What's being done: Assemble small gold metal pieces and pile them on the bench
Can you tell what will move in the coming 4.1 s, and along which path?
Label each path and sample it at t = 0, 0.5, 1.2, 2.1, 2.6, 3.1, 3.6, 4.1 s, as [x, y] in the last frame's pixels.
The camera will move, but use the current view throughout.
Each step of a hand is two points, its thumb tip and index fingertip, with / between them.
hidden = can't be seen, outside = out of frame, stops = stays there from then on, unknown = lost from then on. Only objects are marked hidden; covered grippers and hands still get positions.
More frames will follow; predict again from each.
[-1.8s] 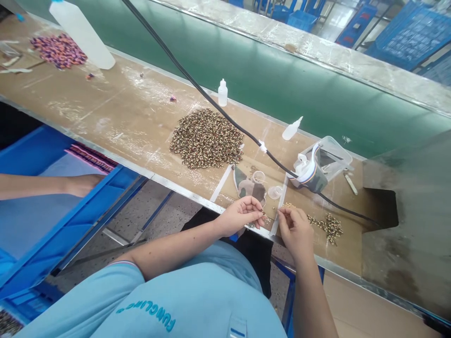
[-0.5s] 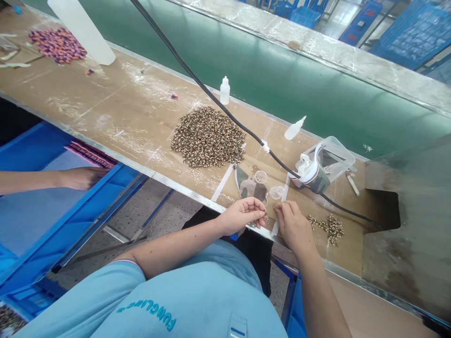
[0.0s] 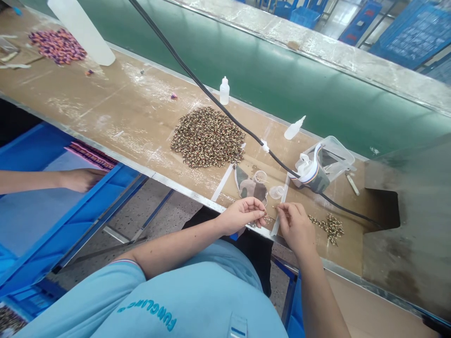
right hand: [279, 208]/[279, 211] [276, 207]/[274, 210] [275, 207]/[275, 209] [276, 207]/[276, 210] [274, 207]/[274, 209] [275, 212]/[274, 213] [271, 216]/[268, 216] [271, 219]/[266, 214]

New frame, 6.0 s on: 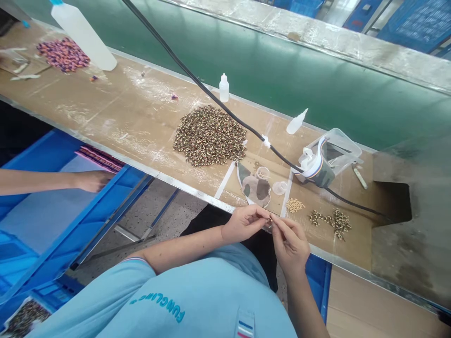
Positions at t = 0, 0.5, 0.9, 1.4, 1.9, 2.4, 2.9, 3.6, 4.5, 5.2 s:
small gold metal piece: [271, 217] [271, 217] [271, 212] [267, 213] [249, 188] [251, 189] [260, 204] [269, 214] hidden hidden
left hand: [269, 222]/[267, 220] [271, 220]/[266, 218] [273, 213]/[264, 209] [272, 214]/[264, 209] [251, 190]/[245, 188] [251, 191]/[247, 188] [262, 205]/[254, 203] [272, 219]/[264, 212] [268, 213]/[264, 210] [269, 212]/[264, 210]
right hand: [275, 225]/[272, 214] [276, 226]/[273, 215] [277, 224]/[273, 210] [275, 222]/[271, 212] [262, 202]/[266, 195] [260, 206]/[258, 198] [262, 216]/[262, 201] [271, 219]/[267, 215] [317, 218]/[312, 211] [310, 208]/[305, 211]

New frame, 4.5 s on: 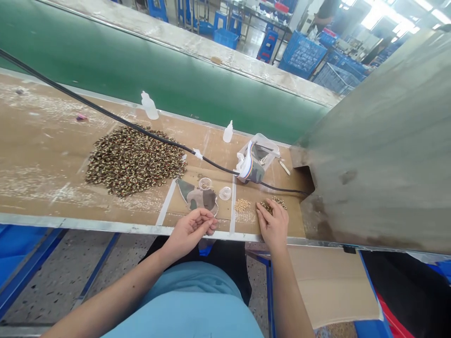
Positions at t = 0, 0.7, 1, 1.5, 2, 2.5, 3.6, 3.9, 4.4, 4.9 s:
left hand: [215, 221]/[212, 219] [215, 221]/[213, 220] [213, 221]/[213, 220] [215, 222]/[213, 221] [214, 223]/[213, 220] [214, 222]/[213, 221] [223, 217]/[219, 219] stops
right hand: [261, 210]/[257, 205] [253, 204]/[251, 207] [250, 211]/[248, 213] [251, 215]/[250, 217] [250, 214]/[249, 216] [247, 216]/[246, 218] [224, 218]/[223, 218] stops

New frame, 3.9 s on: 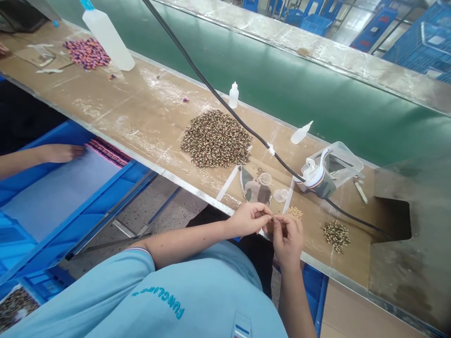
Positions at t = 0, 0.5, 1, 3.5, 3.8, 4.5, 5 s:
small gold metal piece: [273, 216] [272, 216] [272, 216] [264, 202] stops
left hand: [275, 219]/[271, 219] [274, 216]/[271, 219] [272, 217]/[271, 219] [262, 203]/[262, 200] [264, 204]/[261, 203] stops
right hand: [277, 220]/[273, 219] [276, 220]/[274, 219] [276, 220]/[273, 219] [285, 215]/[284, 215] [292, 205]/[291, 208] [289, 193]/[290, 198] [288, 194]/[289, 199]

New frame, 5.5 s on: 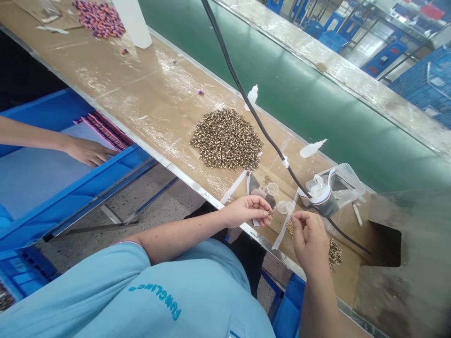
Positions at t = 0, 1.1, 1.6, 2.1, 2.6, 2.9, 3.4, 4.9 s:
small gold metal piece: [271, 213] [269, 217] [270, 216] [271, 219] [268, 222] [273, 226] [318, 248] hidden
left hand: [273, 214]/[269, 212] [273, 218]/[266, 214] [273, 216]/[267, 213] [274, 221]/[267, 216] [272, 224]/[266, 220] [274, 229]/[271, 223] [272, 226]/[269, 223] [278, 230]/[269, 227]
right hand: [293, 217]/[291, 218] [274, 220]/[271, 224] [274, 227]/[271, 217] [274, 226]/[274, 220] [272, 230]/[272, 226] [277, 231]/[275, 229] [322, 249]/[318, 251] [271, 225]/[269, 223]

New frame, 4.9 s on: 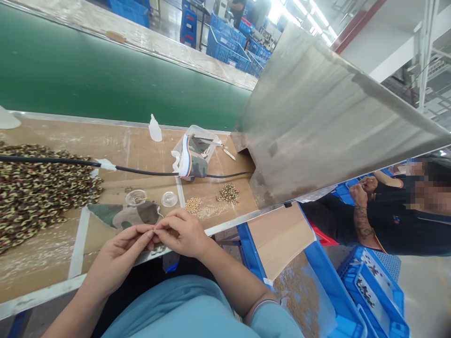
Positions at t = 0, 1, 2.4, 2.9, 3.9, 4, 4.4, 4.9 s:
left hand: [156, 234]/[156, 235] [152, 232]/[155, 232] [153, 235]/[161, 230] [155, 232]/[162, 228] [150, 227]/[156, 227] [149, 227]/[155, 226] [152, 227]/[157, 228] [153, 230]/[159, 228]
right hand: [154, 233]/[154, 232] [159, 230]/[157, 230] [162, 228]/[162, 231] [161, 228]/[161, 230] [156, 228]/[154, 228] [155, 227]/[153, 227] [158, 228]/[154, 228] [160, 229]/[157, 230]

